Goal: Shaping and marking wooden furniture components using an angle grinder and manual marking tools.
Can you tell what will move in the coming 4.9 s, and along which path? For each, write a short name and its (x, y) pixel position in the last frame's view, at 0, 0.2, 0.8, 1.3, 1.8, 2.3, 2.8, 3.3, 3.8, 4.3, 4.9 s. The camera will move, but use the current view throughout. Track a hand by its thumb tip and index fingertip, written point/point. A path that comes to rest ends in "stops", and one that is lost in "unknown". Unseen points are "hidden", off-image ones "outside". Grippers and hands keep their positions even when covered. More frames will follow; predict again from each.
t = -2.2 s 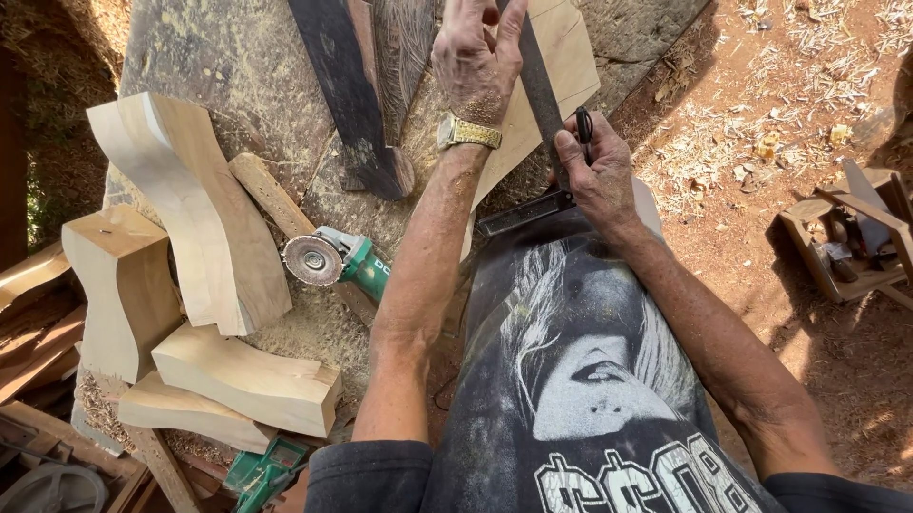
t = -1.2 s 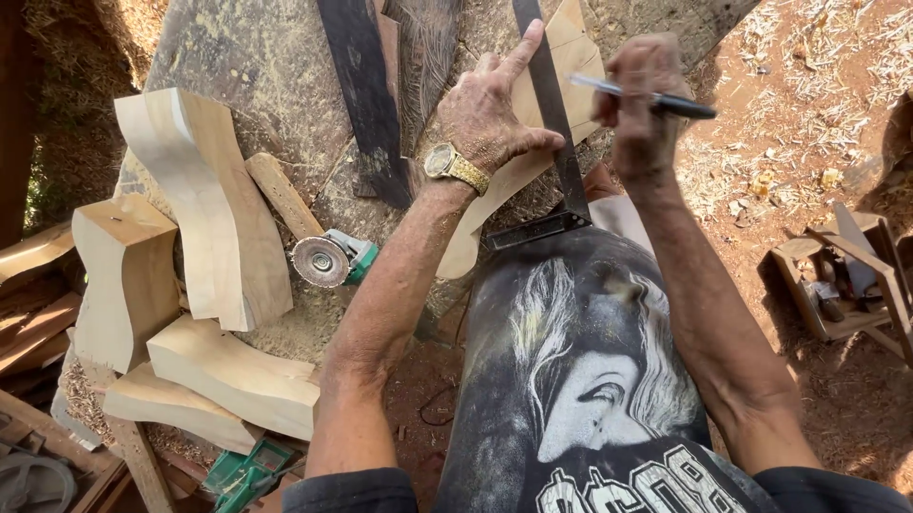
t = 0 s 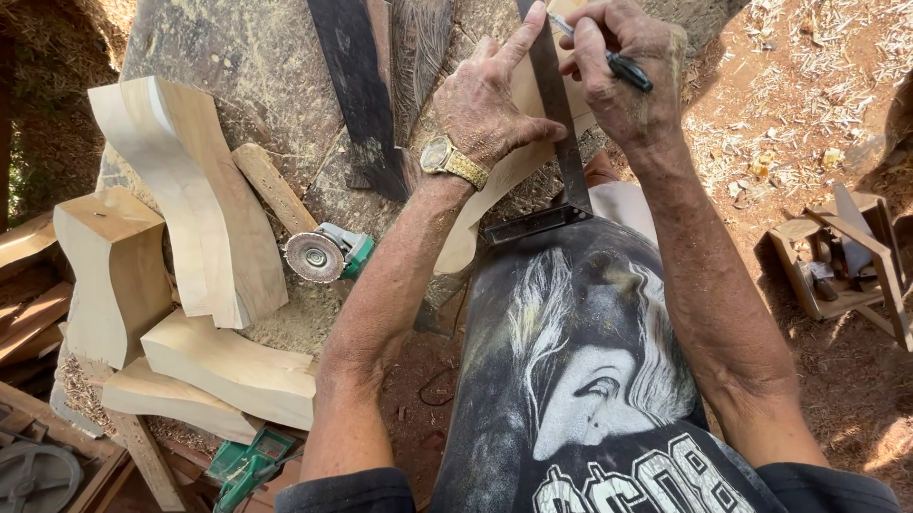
black metal try square: (555, 105) (559, 111) (563, 106) (887, 171) (781, 105) (493, 76) (473, 84) (469, 87) (469, 87) (471, 87) (468, 112)
black-capped pen: (602, 53) (622, 105) (603, 195) (829, 221) (764, 217) (744, 192) (722, 165) (651, 98) (650, 106) (647, 107) (676, 131)
left hand: (563, 138)/outside (561, 143)/(543, 3) (575, 156)/(543, 21) (487, 192)/(479, 98) (492, 195)/(489, 103) (469, 139)/(491, 97) (497, 95)/(467, 73) (490, 92)/(460, 72) (490, 94)/(461, 75) (489, 97)/(459, 75) (487, 119)/(456, 103)
right hand: (589, 21)/(574, 18) (606, 76)/(592, 88) (572, 199)/(571, 209) (766, 204)/(778, 205) (708, 195)/(711, 186) (550, 265)/(584, 259) (732, 145)/(691, 116) (623, 63)/(625, 55) (624, 73)/(635, 74) (620, 74)/(627, 76) (656, 92)/(658, 97)

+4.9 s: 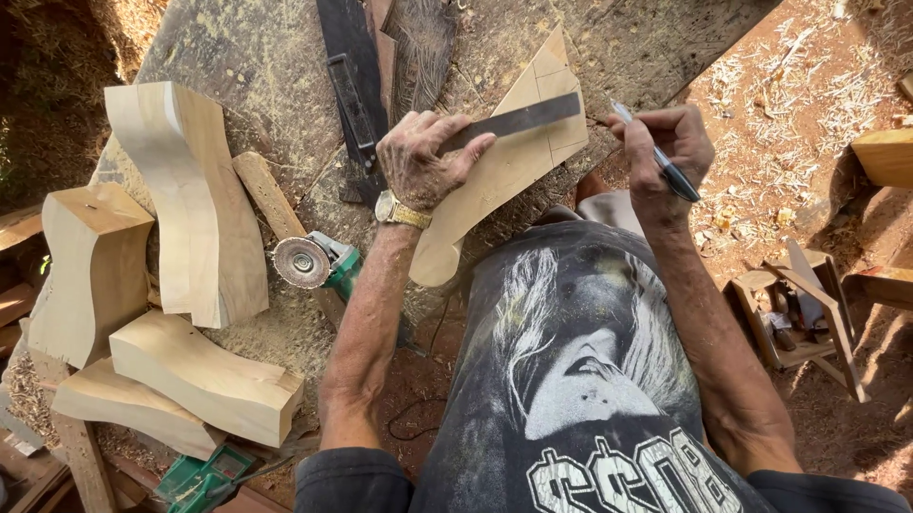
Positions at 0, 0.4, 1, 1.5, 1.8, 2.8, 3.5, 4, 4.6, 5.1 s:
black metal try square: (474, 133) (480, 144) (481, 144) (481, 145) (484, 143) (486, 143) (555, 109) (575, 113) stops
black-capped pen: (655, 151) (642, 169) (637, 167) (637, 169) (639, 168) (637, 165) (607, 181) (610, 170) stops
left hand: (491, 139)/(464, 125) (499, 151)/(470, 136) (497, 153)/(468, 132) (500, 154)/(463, 142) (501, 153)/(464, 143) (503, 152)/(465, 144) (562, 104)/(550, 116) (571, 39)/(552, 39) stops
right hand: (636, 118)/(639, 123) (620, 139)/(626, 141) (616, 140)/(622, 139) (615, 139)/(622, 139) (616, 140)/(625, 141) (612, 137)/(620, 141) (569, 190)/(564, 188) (586, 166)/(580, 152) stops

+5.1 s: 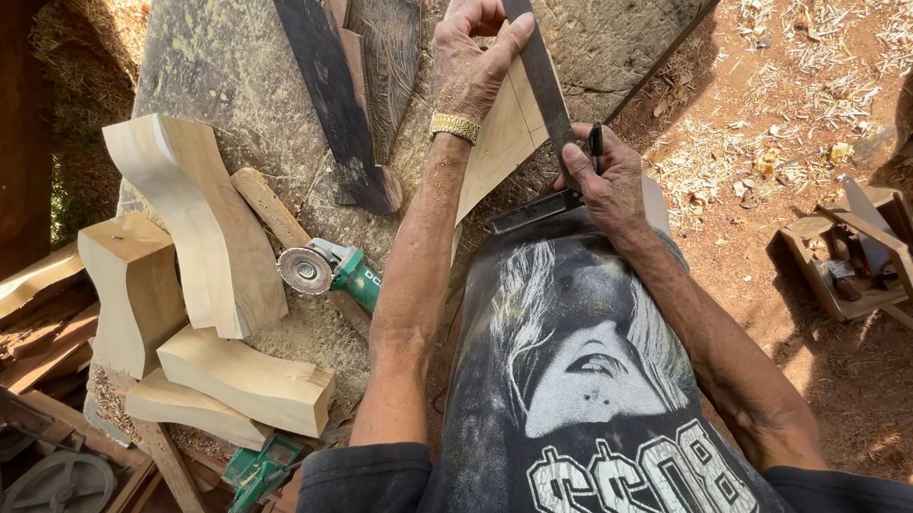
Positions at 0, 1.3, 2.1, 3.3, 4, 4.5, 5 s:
black metal try square: (551, 97) (548, 98) (550, 91) (535, 99) (536, 98) (779, 78) (478, 98)
black-capped pen: (596, 147) (597, 147) (597, 143) (590, 98) (586, 170) (786, 142) (584, 128)
pale notched wooden furniture leg: (502, 135) (502, 135) (502, 135) (502, 135) (502, 135) (483, 110) (487, 113)
left hand: (530, 22)/(515, 24) (527, 20)/(514, 22) (555, 114)/(524, 22) (540, 123)/(506, 32) (543, 124)/(507, 34) (481, 194)/(419, 104) (471, 164)/(428, 138)
right hand: (567, 149)/(561, 134) (566, 148)/(563, 132) (565, 145)/(563, 128) (566, 74)/(550, 63) (567, 152)/(572, 169) (707, 129)/(721, 137) (535, 161)/(539, 142)

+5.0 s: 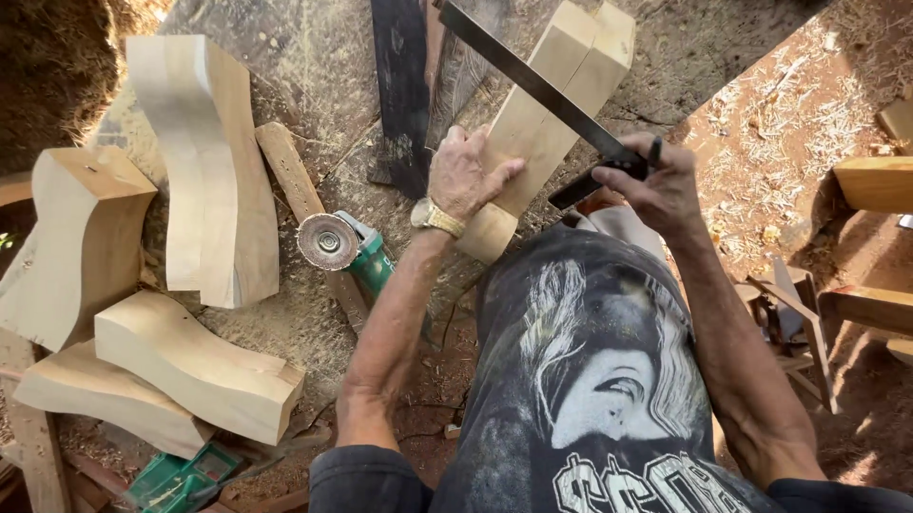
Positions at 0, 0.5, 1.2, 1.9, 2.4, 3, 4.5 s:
black metal try square: (564, 108) (504, 98) stops
black-capped pen: (653, 157) (609, 130) (591, 125) stops
pale notched wooden furniture leg: (542, 131) (532, 118) (516, 125) stops
left hand: (526, 170)/(484, 138) (563, 150)/(505, 96) (542, 169)/(493, 101) (517, 146)/(496, 108) stops
right hand: (599, 176)/(608, 160) (564, 136)/(578, 130) (570, 124)/(578, 128) (566, 126)/(575, 134) (566, 125)/(577, 133) (571, 127)/(588, 128) (564, 131)/(583, 132)

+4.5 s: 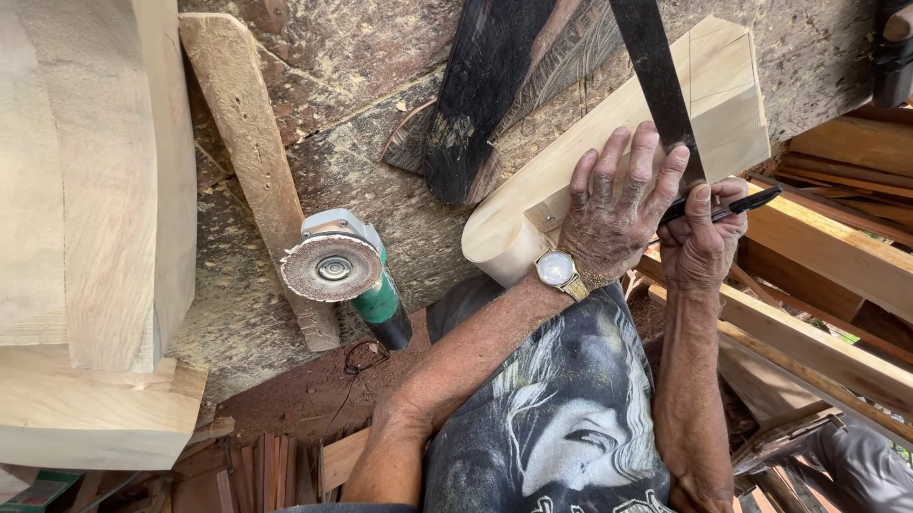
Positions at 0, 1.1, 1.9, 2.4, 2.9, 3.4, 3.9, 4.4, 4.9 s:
black metal try square: (668, 107) (682, 105) (682, 92) (679, 100) (678, 112) (695, 119) (790, 262) (785, 225) (803, 236)
black-capped pen: (733, 208) (808, 211) (783, 185) (778, 178) (774, 238) (717, 193) (748, 314) (748, 287) (757, 293)
pale notched wooden furniture leg: (611, 125) (611, 125) (611, 125) (611, 125) (611, 125) (611, 125) (624, 135) (696, 107) (706, 198)
left hand: (656, 191)/(680, 146) (666, 219)/(702, 151) (663, 200)/(709, 146) (664, 205)/(714, 154) (661, 211)/(705, 169) (667, 236)/(724, 177) (618, 203)/(675, 62) (652, 179)/(704, 91) (687, 247)/(683, 145)
right hand: (705, 191)/(713, 196) (887, 192)/(813, 164) (758, 152)/(759, 152) (762, 130)/(764, 130) (752, 202)/(754, 204) (702, 183)/(686, 184) (760, 300)/(737, 298) (758, 274)/(740, 273) (759, 284)/(753, 274)

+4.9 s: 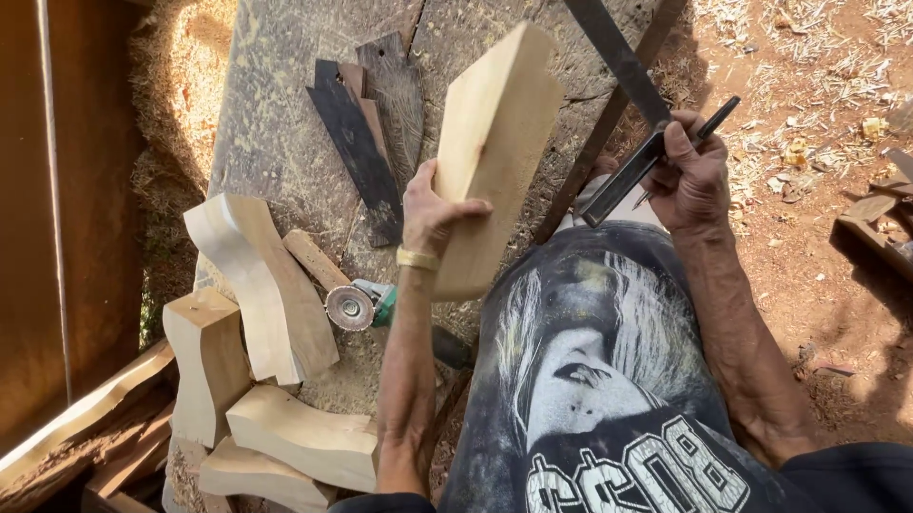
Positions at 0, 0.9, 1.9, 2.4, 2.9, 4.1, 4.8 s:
black metal try square: (631, 71) (786, 87) (768, 47) (488, 101) stops
black-capped pen: (706, 130) (810, 152) (814, 103) (567, 125) stops
left hand: (488, 194)/(449, 157) (646, 109)/(603, 117) (631, 206)/(628, 182) (559, 185)/(498, 102) (534, 165)/(506, 94) (538, 157)/(508, 87) (536, 157)/(505, 88)
right hand: (676, 128)/(667, 126) (799, 132)/(783, 153) (777, 93)/(765, 105) (534, 131)/(537, 132) (526, 140)/(533, 145) stops

